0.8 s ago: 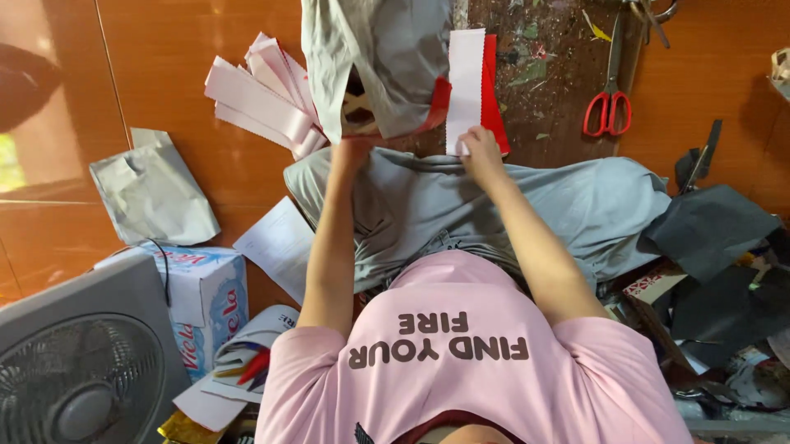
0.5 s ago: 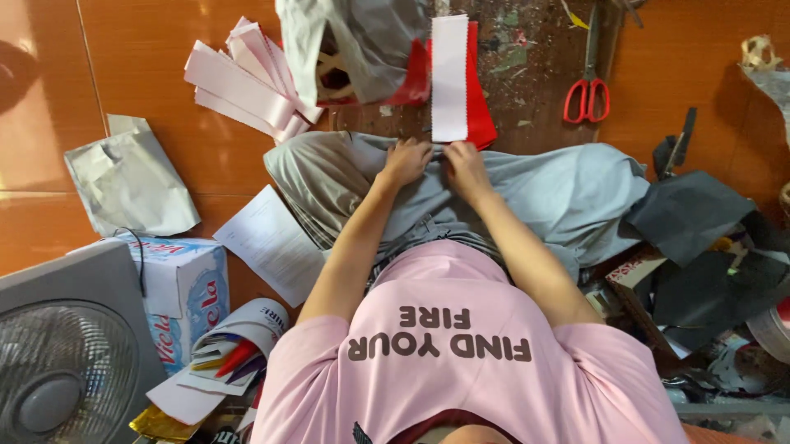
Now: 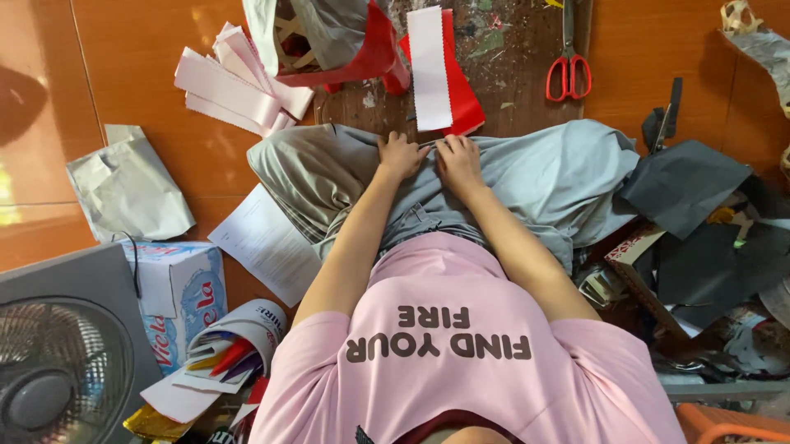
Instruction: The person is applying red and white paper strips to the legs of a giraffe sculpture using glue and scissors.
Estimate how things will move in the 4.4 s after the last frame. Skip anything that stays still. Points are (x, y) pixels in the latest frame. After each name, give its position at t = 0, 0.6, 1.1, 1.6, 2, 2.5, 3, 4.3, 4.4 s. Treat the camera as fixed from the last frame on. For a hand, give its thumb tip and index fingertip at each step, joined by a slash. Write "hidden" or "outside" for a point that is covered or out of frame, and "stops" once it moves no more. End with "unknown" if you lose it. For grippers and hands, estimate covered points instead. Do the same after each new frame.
red paper strip with white back: (430, 69) (430, 69) (430, 69) (430, 69) (419, 59) (435, 51) (420, 46) (410, 68) (404, 70)
white-backed paper strip with zigzag edge: hidden hidden hidden hidden hidden (456, 50) (439, 47) stops
thin glue brush: hidden hidden hidden hidden hidden outside outside (454, 143) (464, 145)
left hand: (429, 150)/(417, 150) (433, 157)/(428, 152) (442, 161)/(440, 141) (433, 144)/(427, 132) (422, 114)/(408, 112) (415, 108)/(405, 99) (412, 97)/(419, 93) (427, 113)/(435, 105) (426, 111)/(435, 102)
right hand: (434, 158)/(436, 142) (467, 151)/(467, 148) (454, 151)/(458, 141) (447, 151)/(453, 134) (446, 126)/(447, 112) outside outside (479, 178)/(470, 165) (481, 183)/(474, 169)

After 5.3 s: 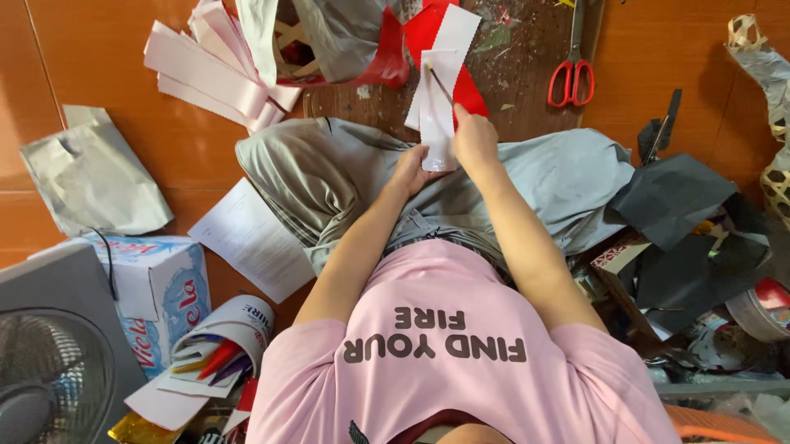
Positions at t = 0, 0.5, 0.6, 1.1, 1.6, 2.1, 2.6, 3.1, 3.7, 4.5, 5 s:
red paper strip with white back: (438, 111) (438, 115) (435, 116) (444, 100) (425, 123) (360, 65) (374, 51) (381, 51) (390, 37) (372, 42) (375, 46)
thin glue brush: (442, 89) (550, 19) (577, 1) outside stops
left hand: (428, 145)/(443, 143) (426, 147)/(440, 144) (426, 142)/(442, 139) (425, 111)/(445, 117) (390, 146)/(382, 130) (251, 90)/(264, 78) (252, 12)/(263, 1) outside (269, 2)/outside (267, 38)/outside (276, 42)/outside
right hand: (463, 124)/(458, 109) (514, 89)/(508, 77) (555, 46)/(553, 37) (460, 138)/(453, 124) (456, 133)/(451, 131) (457, 65)/(461, 53) (456, 18)/(451, 19) outside outside outside outside

